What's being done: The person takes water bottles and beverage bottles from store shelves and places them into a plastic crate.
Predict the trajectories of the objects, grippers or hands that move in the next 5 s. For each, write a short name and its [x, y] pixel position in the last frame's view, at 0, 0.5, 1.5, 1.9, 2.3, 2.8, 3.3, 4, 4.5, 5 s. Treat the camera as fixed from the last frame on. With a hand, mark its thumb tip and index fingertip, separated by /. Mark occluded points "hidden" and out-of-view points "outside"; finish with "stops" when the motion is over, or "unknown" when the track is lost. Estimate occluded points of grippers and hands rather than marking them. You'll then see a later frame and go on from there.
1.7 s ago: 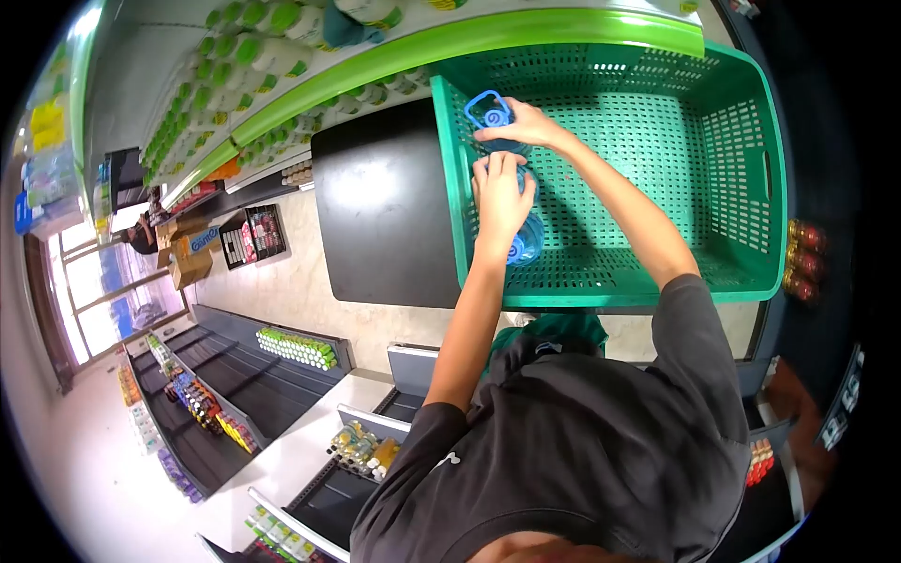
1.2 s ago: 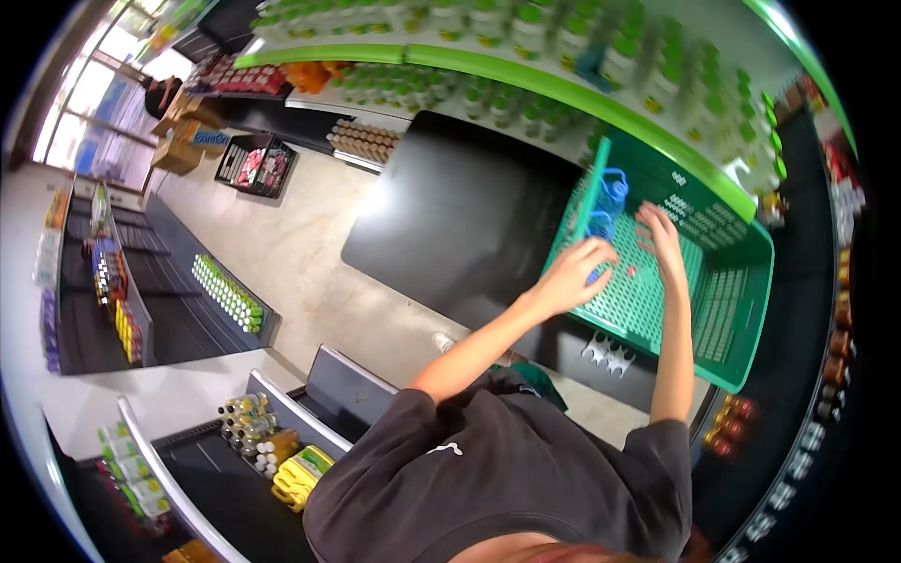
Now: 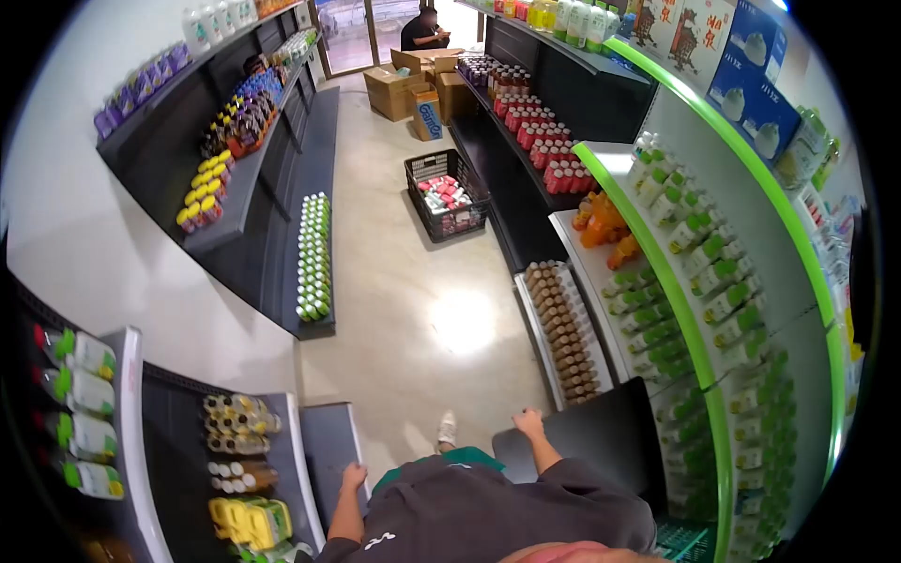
blue water bottle with handle: [624, 30] [624, 30] [624, 30] [624, 30] [624, 30] [618, 38] [558, 24] [378, 228] [340, 251] [352, 367]
left hand: [364, 466]/[361, 468] [445, 348]/[442, 347] [424, 218]/[424, 222] [539, 85]/[540, 83] [584, 39]/[586, 39] [585, 47]/[588, 43] [564, 39]/[562, 17] [375, 209]/[384, 238] [347, 228]/[333, 265] [352, 346]/[356, 398]
right hand: [511, 418]/[523, 415] [526, 410]/[522, 422] [491, 232]/[489, 239] [528, 83]/[528, 83] [601, 6]/[620, 14] [621, 20]/[636, 18] [538, 15]/outside [386, 206]/[371, 213] [340, 232]/[324, 240] [360, 351]/[346, 370]

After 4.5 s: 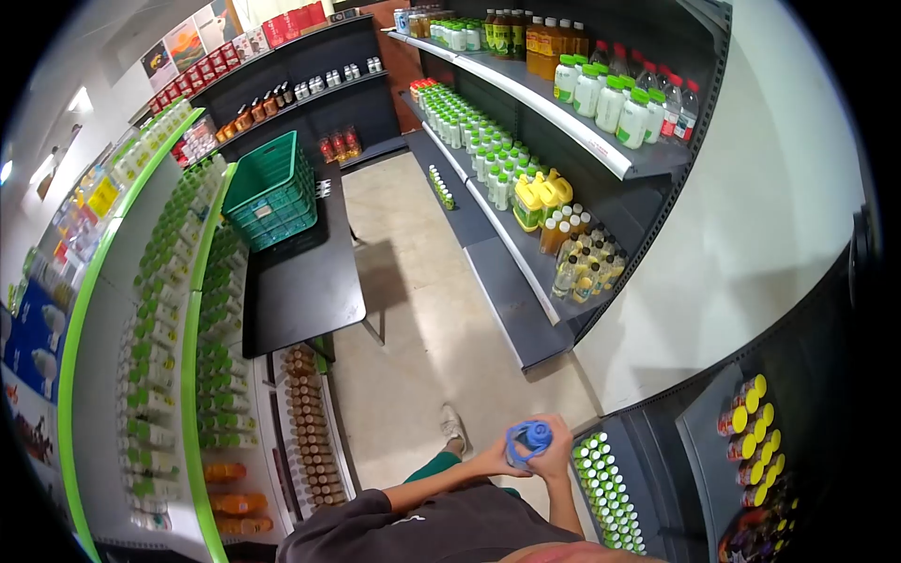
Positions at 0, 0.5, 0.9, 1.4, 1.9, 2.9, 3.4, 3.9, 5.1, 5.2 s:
blue water bottle with handle: [528, 443] [461, 303] [443, 241] [424, 161] [377, 146] [281, 182] [289, 191] stops
left hand: [528, 477]/[532, 427] [466, 321]/[450, 279] [449, 255]/[432, 227] [429, 171]/[412, 154] [372, 151]/[361, 130] [282, 174]/[276, 176] [284, 176]/[280, 178] [288, 172]/[287, 174] stops
right hand: [518, 442]/[535, 422] [438, 289]/[443, 266] [427, 225]/[430, 210] [414, 145]/[414, 139] [382, 136]/[387, 139] [283, 177]/[274, 185] [291, 186]/[282, 197] [302, 183]/[286, 200] [290, 197]/[286, 209] [291, 201]/[285, 212]

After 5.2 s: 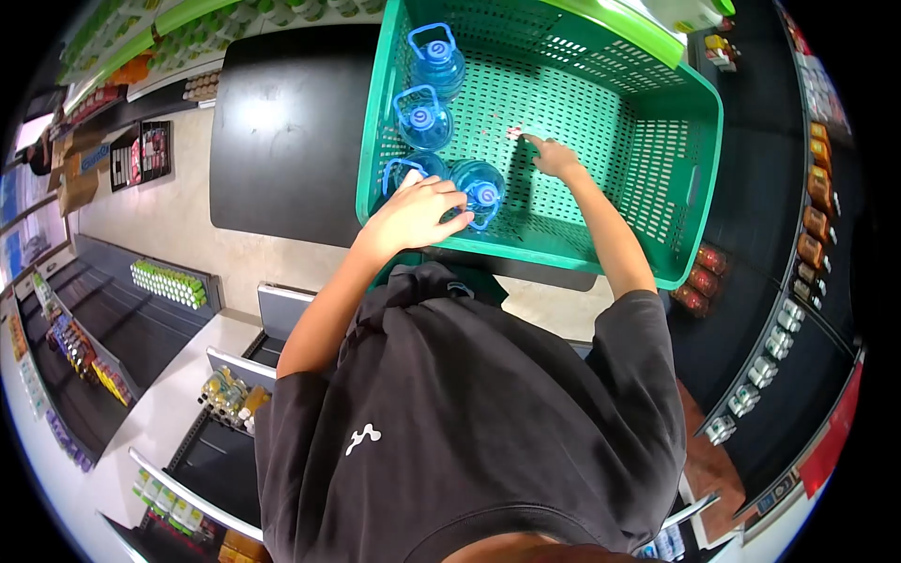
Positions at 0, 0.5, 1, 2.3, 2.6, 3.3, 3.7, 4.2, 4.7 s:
right hand: [536, 160]/[524, 135] [530, 156]/[518, 131] [528, 142]/[519, 125] [538, 160]/[518, 138] [537, 160]/[518, 138] [534, 157]/[516, 134] [538, 157]/[518, 136] [549, 160]/[529, 140] [548, 160]/[524, 137]

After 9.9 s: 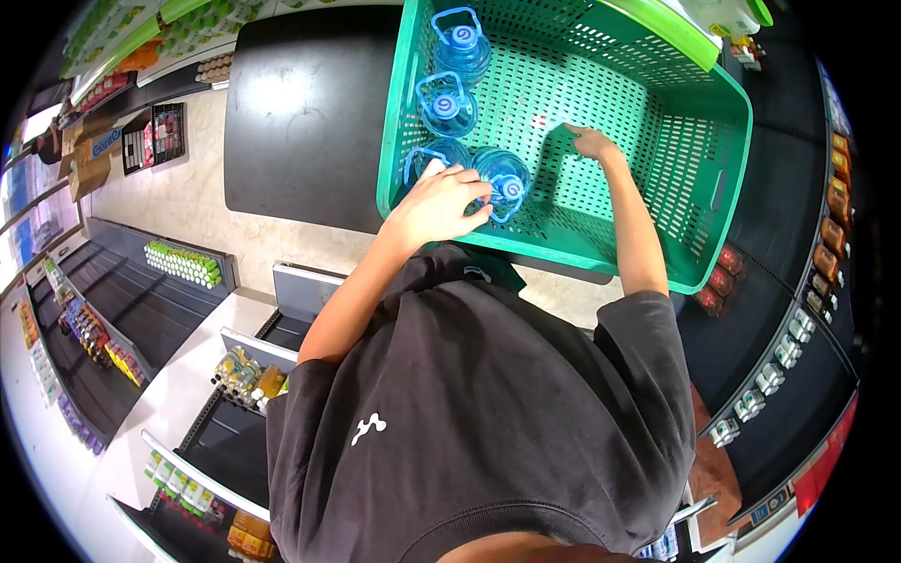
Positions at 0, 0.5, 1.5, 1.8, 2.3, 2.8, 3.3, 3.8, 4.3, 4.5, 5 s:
right hand: [581, 148]/[565, 125] [577, 147]/[563, 123] [577, 145]/[563, 119] [575, 144]/[563, 117] [573, 143]/[562, 116] [569, 143]/[563, 118] [570, 141]/[562, 116] [565, 139]/[561, 118] [572, 116]/[583, 113] stops

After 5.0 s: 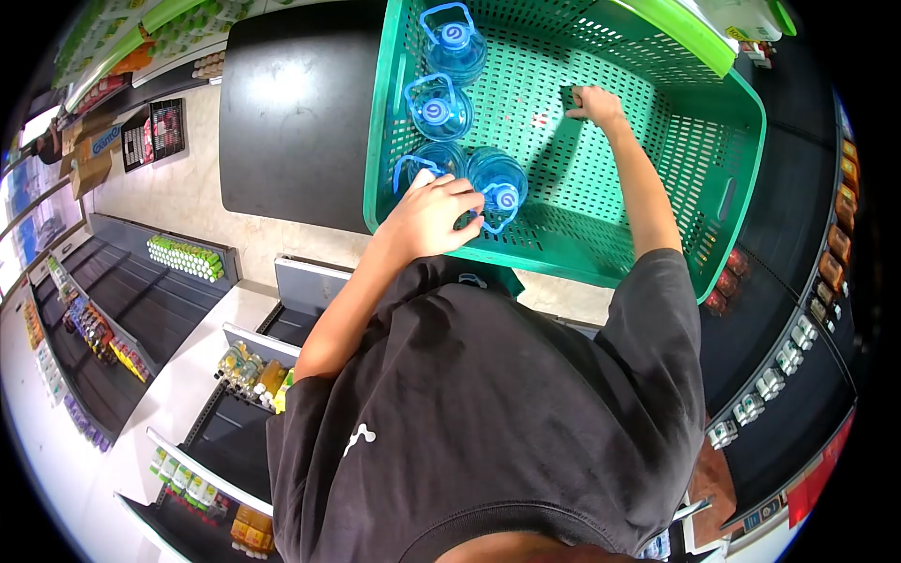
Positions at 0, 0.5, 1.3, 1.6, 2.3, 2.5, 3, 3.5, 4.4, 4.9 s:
right hand: [568, 115]/[586, 104] [570, 117]/[574, 102] [571, 118]/[573, 116] [573, 120]/[572, 117] [566, 117]/[575, 109] [566, 119]/[577, 111] [558, 119]/[567, 111] [566, 114]/[576, 119] [572, 117]/[575, 118] [585, 125]/[586, 125]

